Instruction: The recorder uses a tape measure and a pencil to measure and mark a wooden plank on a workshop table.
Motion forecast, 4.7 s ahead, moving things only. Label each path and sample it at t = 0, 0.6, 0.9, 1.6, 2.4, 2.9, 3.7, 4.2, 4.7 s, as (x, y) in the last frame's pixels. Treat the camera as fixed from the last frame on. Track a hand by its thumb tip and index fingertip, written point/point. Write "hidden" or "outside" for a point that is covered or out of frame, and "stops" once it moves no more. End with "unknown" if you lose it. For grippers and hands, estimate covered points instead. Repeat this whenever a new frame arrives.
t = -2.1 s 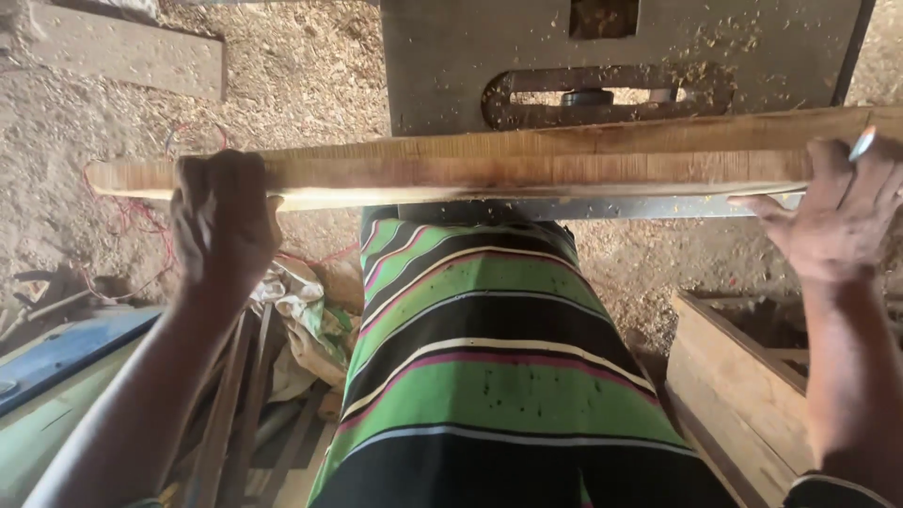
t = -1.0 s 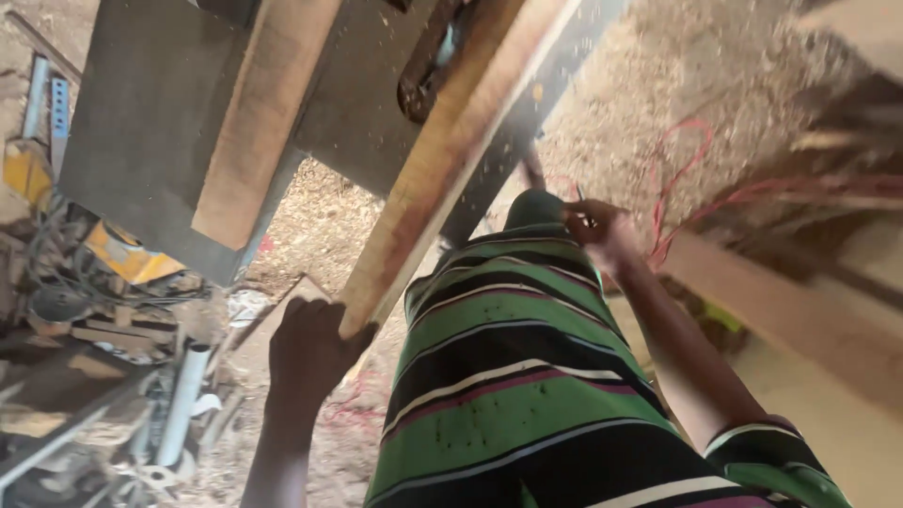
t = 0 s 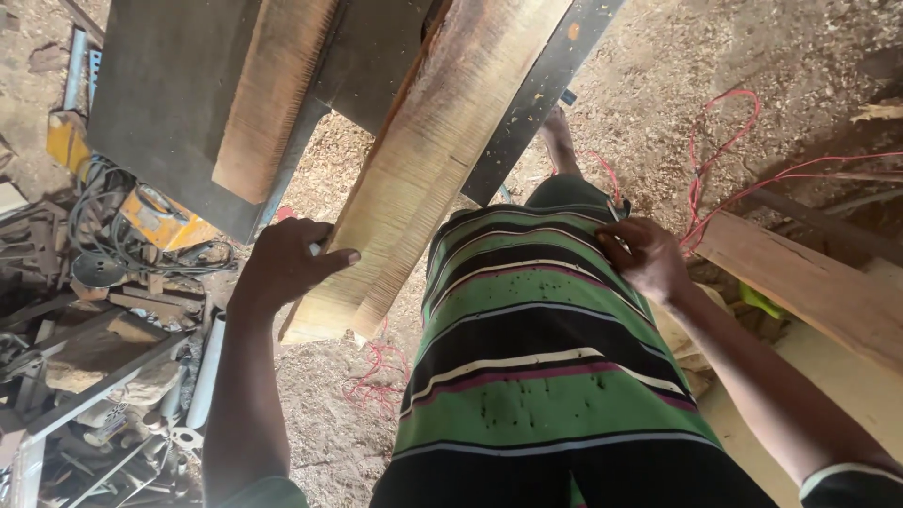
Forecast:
long wooden plank: (444, 127) (463, 122) (470, 119) (528, 88) (494, 116) (411, 94) stops
blue tape measure: hidden hidden hidden hidden hidden hidden (428, 298) (398, 310) (374, 217)
pencil: (618, 226) (613, 220) (617, 231) (654, 156) (485, 17) (518, 47) (451, 241) hidden hidden
left hand: (357, 261)/(336, 242) (394, 287)/(361, 275) (400, 285)/(368, 274) (404, 315)/(376, 307) (355, 319)/(329, 301) (407, 355)/(407, 310) (441, 295)/(399, 249) (403, 302)/(390, 286) (311, 311)/(312, 316)
right hand: (600, 235)/(599, 233) (597, 234)/(596, 229) (592, 235)/(591, 229) (616, 191)/(631, 147) (546, 89)/(505, 44) (518, 100)/(521, 93) (455, 294)/(453, 280) (453, 258)/(458, 249) (482, 55)/(486, 48)

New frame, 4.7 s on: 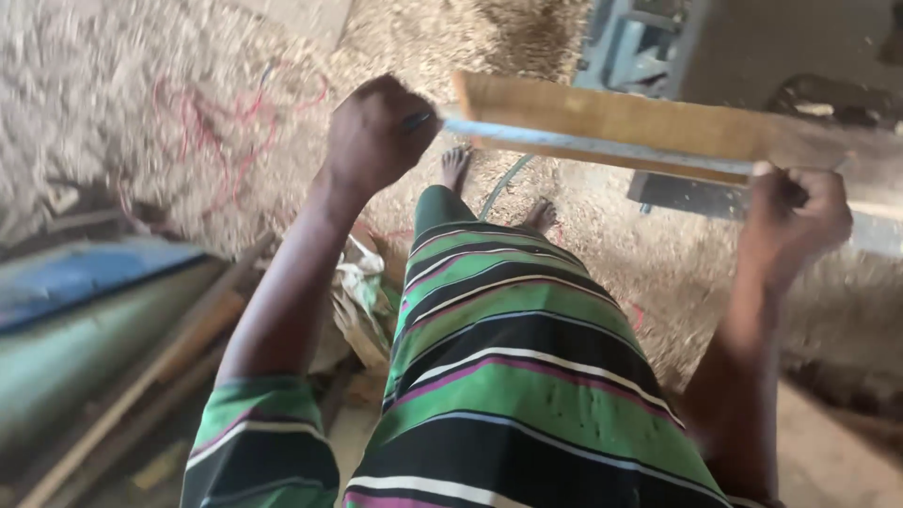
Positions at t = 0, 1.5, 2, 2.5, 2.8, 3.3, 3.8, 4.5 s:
blue tape measure: (571, 143) (556, 104) (555, 114) (561, 112) (562, 109) (556, 113) (554, 97) (769, 117)
pencil: hidden (824, 189) (780, 169) (774, 171) (775, 165) (768, 172) (717, 251) (671, 322)
left hand: (432, 117)/(424, 120) (428, 71)/(427, 76) (425, 76)/(423, 78) (435, 81)/(436, 77) (438, 81)/(436, 79) (430, 75)/(429, 81) (424, 67)/(425, 70) (685, 94)/(678, 96)
right hand: (763, 182)/(773, 185) (872, 201)/(829, 187) (761, 158)/(762, 158) (751, 161)/(753, 158) (752, 161)/(752, 158) (740, 161)/(743, 161) (713, 207)/(717, 213) (655, 318)/(658, 316)

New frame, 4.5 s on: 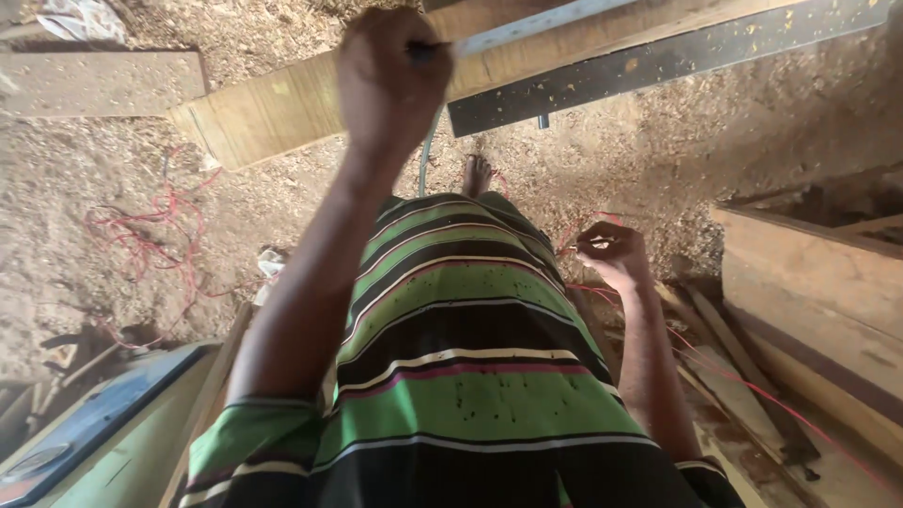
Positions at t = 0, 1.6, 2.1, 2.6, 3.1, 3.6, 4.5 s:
blue tape measure: (515, 30) (497, 38) (485, 36) (478, 36) outside outside (606, 7)
pencil: (595, 243) hidden hidden hidden (668, 242) (663, 225) outside
left hand: (431, 45)/(421, 52) (351, 79)/(349, 82) (345, 86)/(338, 85) (344, 82)/(338, 84) (448, 51)/(428, 47) outside (484, 34)/(482, 33)

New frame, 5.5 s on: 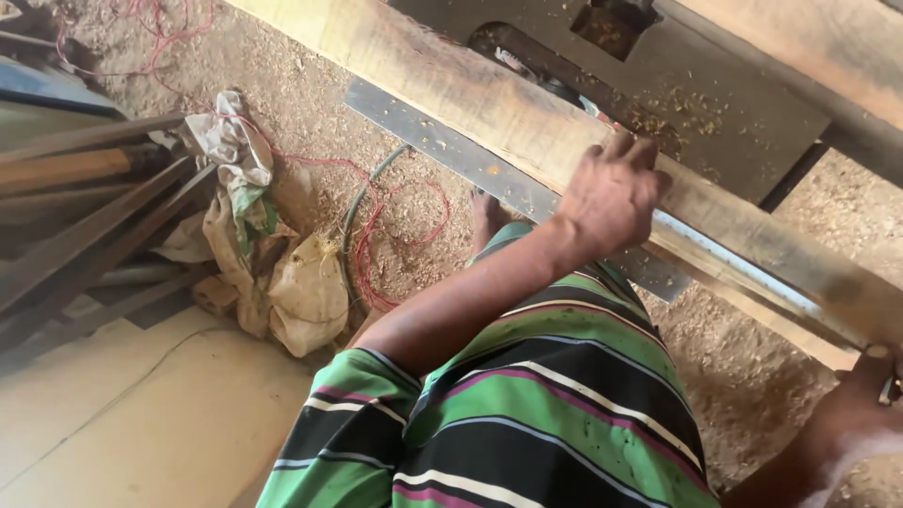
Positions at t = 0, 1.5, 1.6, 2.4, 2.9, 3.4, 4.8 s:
blue tape measure: (727, 258) (734, 279) (735, 281) (749, 296) (746, 300) (735, 288) (851, 326)
pencil: (892, 387) outside outside outside outside outside (752, 287)
left hand: (633, 194)/(643, 197) (661, 219)/(657, 221) (663, 225)/(663, 227) (654, 240)/(660, 238) (652, 238)/(656, 238) (641, 230)/(644, 234) (709, 233)/(709, 237)
right hand: (882, 352)/(886, 351) outside outside outside outside outside (730, 271)/(737, 271)

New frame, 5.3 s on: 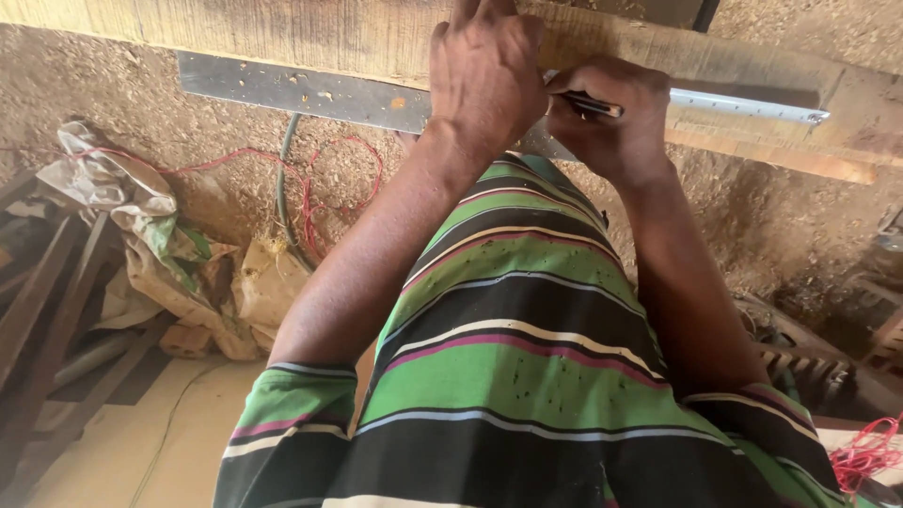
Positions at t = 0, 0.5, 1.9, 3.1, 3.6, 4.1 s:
blue tape measure: (691, 99) (233, 47) hidden (334, 62) (314, 66) (321, 65)
pencil: (584, 102) (610, 54) (580, 103) (574, 112) (546, 109) (535, 117)
left hand: (525, 61)/(524, 56) (287, 22)/outside unknown
right hand: (561, 89)/(556, 88) (578, 45)/(569, 50) (554, 109)/(557, 84) (541, 108)/(550, 86) (525, 122)/(519, 105) (508, 125)/(511, 115)

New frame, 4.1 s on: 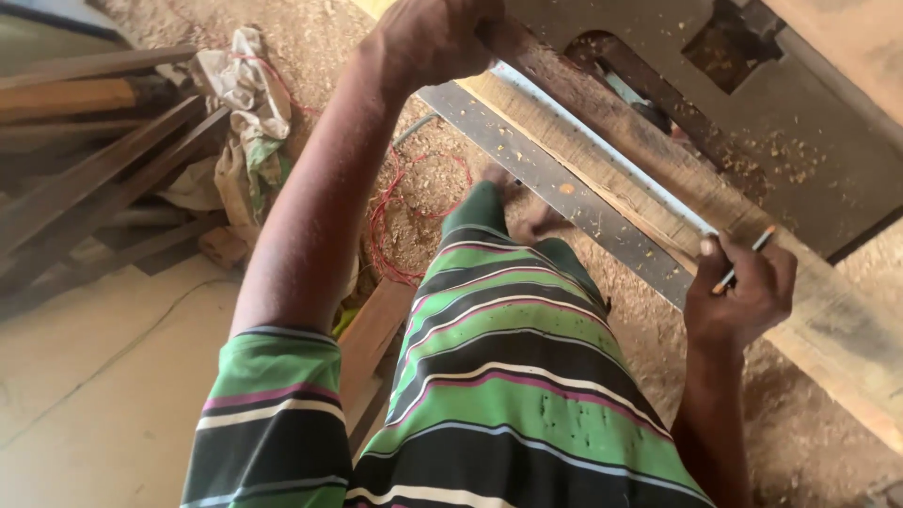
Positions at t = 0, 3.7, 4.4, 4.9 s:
blue tape measure: (593, 140) hidden hidden (554, 69)
pencil: (744, 260) (726, 211) (736, 203) (729, 227)
right hand: (712, 254)/(719, 247) (712, 196)/(713, 192) (724, 195)/(718, 185) (717, 210)/(715, 205)

